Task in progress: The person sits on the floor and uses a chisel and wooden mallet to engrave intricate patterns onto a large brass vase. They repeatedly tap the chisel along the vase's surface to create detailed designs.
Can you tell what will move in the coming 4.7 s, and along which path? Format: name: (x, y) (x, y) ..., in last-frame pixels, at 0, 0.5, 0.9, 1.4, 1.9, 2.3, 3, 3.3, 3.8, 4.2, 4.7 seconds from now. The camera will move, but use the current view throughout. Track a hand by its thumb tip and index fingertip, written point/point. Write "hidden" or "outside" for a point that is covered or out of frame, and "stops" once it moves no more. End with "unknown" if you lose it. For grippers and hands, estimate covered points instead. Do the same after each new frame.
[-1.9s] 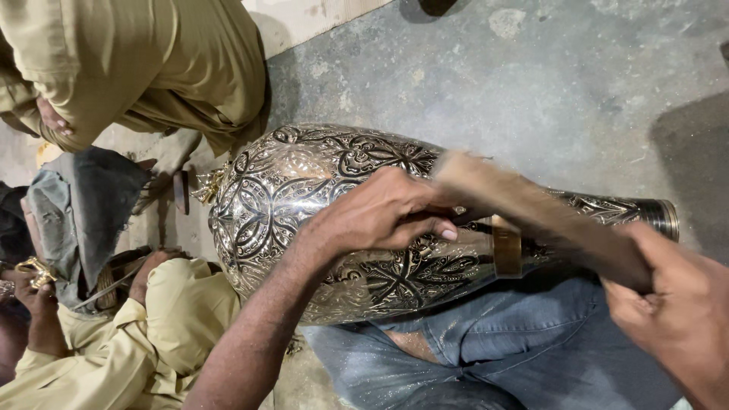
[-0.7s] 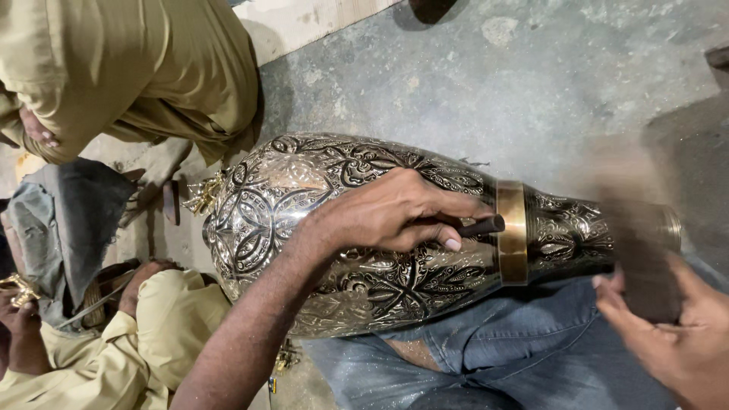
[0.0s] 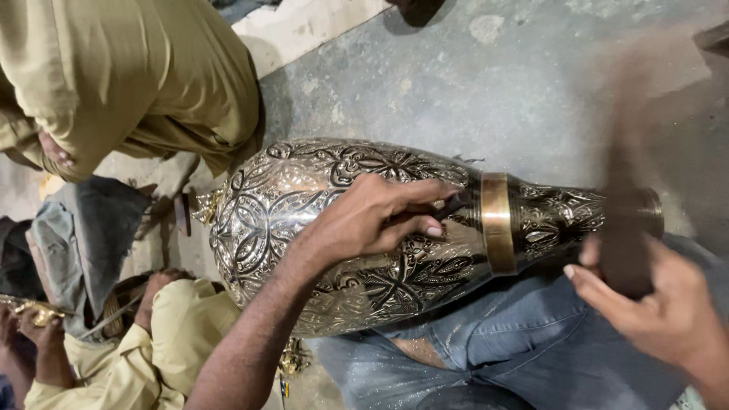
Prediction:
wooden mallet stick: (629, 188) (597, 232) (617, 165) (548, 218) (567, 246) (573, 245) (592, 211) (582, 204) (502, 191) (461, 215) (430, 217)
small metal chisel: (448, 205) (452, 205) (453, 210) (459, 215) (452, 221) (454, 219) (423, 186) (403, 207) (397, 232) (391, 249) (393, 242)
left hand: (442, 226)/(456, 200) (447, 229)/(452, 209) (445, 230)/(460, 203) (441, 235)/(460, 208) (437, 230)/(461, 210) (432, 234)/(458, 211) (426, 211)/(435, 179) (410, 223)/(403, 196) (404, 234)/(401, 212) (398, 244)/(396, 228) (397, 248)/(401, 236)
right hand: (578, 278)/(592, 259) (571, 270)/(576, 243) (563, 257)/(574, 252) (603, 267)/(604, 254) (638, 304)/(622, 277) (627, 307)/(624, 275) (625, 283)/(636, 271) (621, 275)/(633, 245) (607, 207)/(590, 194) (558, 213)/(543, 197) (568, 230)/(538, 195)

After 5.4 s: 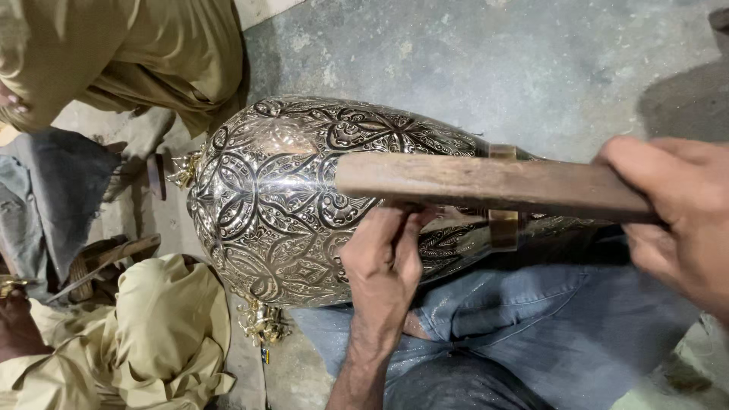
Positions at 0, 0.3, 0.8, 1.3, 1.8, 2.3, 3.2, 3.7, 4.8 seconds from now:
wooden mallet stick: (496, 187) (505, 171) (479, 203) (425, 173) (463, 196) (470, 192) (552, 181) (681, 253) (517, 264)
small metal chisel: (406, 212) (399, 216) (396, 240) (396, 219) (397, 236) (392, 236) (218, 307) (266, 330) (429, 246)
left hand: (405, 216)/(416, 205) (412, 220)/(411, 197) (406, 229)/(407, 209) (404, 228)/(406, 217) (403, 228)/(410, 218) (406, 223)/(406, 203) (247, 300)/(231, 290) (275, 327)/(273, 318) (411, 252)/(431, 240)
right hand: (623, 213)/(596, 178) (627, 206)/(607, 175) (607, 216)/(580, 175) (590, 210)/(575, 185) (592, 214)/(569, 170) (613, 216)/(593, 170) (645, 222)/(630, 185) (599, 300)/(616, 304) (531, 337)/(548, 317)

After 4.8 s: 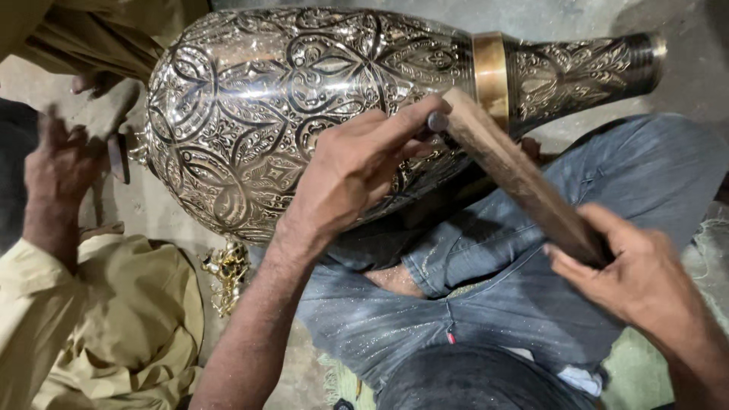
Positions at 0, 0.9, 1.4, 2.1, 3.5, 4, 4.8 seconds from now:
wooden mallet stick: (524, 179) (582, 135) (636, 158) (592, 177) (558, 159) (516, 142) (454, 137)
small metal chisel: (431, 125) (428, 120) (435, 121) (449, 125) (454, 124) (440, 138) hidden
left hand: (409, 146)/(433, 108) (408, 134)/(426, 110) (413, 136)/(436, 111) (414, 143)/(434, 124) (442, 153)/(458, 123) (420, 154)/(432, 125) (420, 145)/(429, 131)
right hand: (547, 254)/(563, 232) (565, 213)/(577, 186) (549, 204)/(559, 187) (573, 217)/(580, 194) (559, 250)/(581, 225) (569, 223)/(577, 189) (549, 209)/(556, 179)

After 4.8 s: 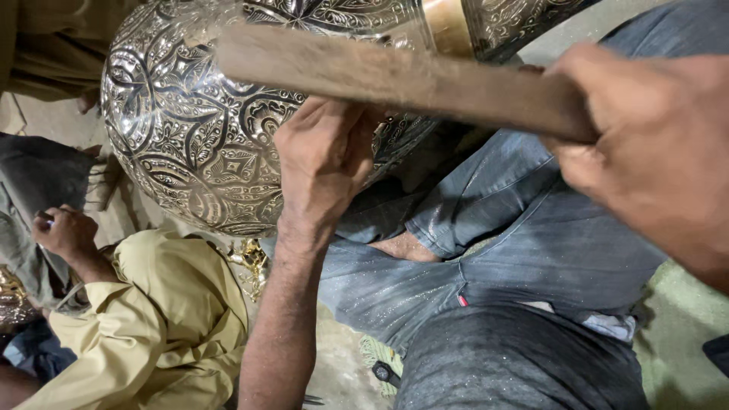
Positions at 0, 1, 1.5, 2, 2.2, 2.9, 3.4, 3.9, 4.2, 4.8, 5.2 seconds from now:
wooden mallet stick: (410, 80) (468, 62) (535, 83) (560, 73) (591, 74) (595, 111) (524, 101) (523, 89) (525, 89) (433, 74) (536, 95)
small metal chisel: hidden (392, 85) (410, 76) (415, 81) (418, 82) (435, 94) (431, 73) (409, 79) (401, 84) (374, 117) (394, 73)
left hand: (373, 99)/(376, 80) (371, 99)/(395, 66) (372, 98)/(398, 75) (381, 99)/(398, 78) (383, 104)/(404, 76) (405, 108)/(426, 80) (427, 96)/(429, 55) (406, 93)/(400, 58) (403, 92)/(391, 65) (382, 89)/(382, 66) (393, 85)/(392, 65)
right hand: (539, 143)/(543, 104) (559, 140)/(575, 107) (558, 149)/(573, 122) (575, 134)/(589, 133) (593, 140)/(608, 134) (640, 176)/(649, 161) (558, 192)/(593, 166) (573, 161)/(596, 117) (571, 160)/(596, 109) (576, 160)/(601, 137) (577, 165)/(597, 136)

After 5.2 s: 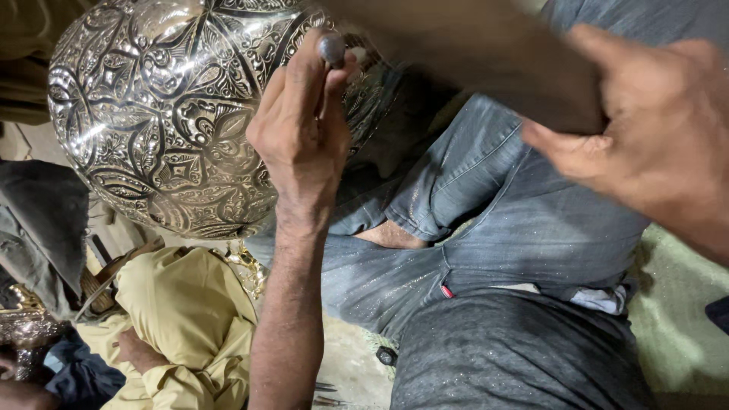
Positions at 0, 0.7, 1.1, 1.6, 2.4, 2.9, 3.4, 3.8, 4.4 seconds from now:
wooden mallet stick: (478, 55) (442, 50) (430, 49) (569, 58) (559, 64) (562, 86) (499, 58) (491, 65) (483, 66)
small metal chisel: (329, 55) (335, 59) (341, 55) (361, 38) (378, 38) (385, 46) (395, 47) (395, 58) (399, 68)
left hand: (334, 67)/(322, 46) (342, 64)/(326, 19) (343, 64)/(337, 31) (357, 65)/(350, 20) (356, 63)/(365, 25) (370, 66)/(373, 44) (370, 58)/(387, 33) (384, 69)/(397, 34) (390, 77)/(390, 55)
right hand: (532, 123)/(548, 89) (550, 132)/(563, 80) (537, 133)/(556, 81) (536, 120)/(563, 91) (531, 133)/(547, 116) (523, 132)/(547, 139) (530, 132)/(546, 105) (535, 128)/(546, 108) (532, 122)/(557, 120)

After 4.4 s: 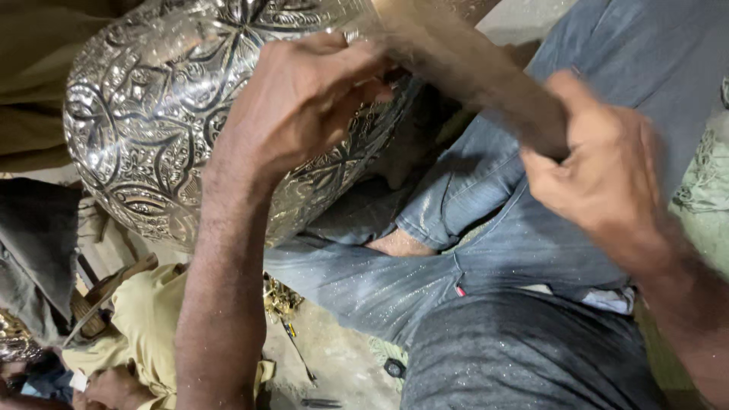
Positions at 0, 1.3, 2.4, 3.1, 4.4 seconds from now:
wooden mallet stick: (473, 68) (585, 93) (503, 86) (647, 93) (400, 54)
small metal chisel: (393, 73) (376, 58) (379, 74) (384, 70) (276, 135)
left hand: (385, 82)/(384, 61) (355, 79)/(364, 48) (366, 84)/(370, 58) (368, 95)/(375, 62) (297, 126)/(264, 117)
right hand: (523, 119)/(547, 116) (519, 147)/(542, 153) (561, 158)/(578, 142) (566, 170)/(589, 161) (535, 101)/(522, 61)

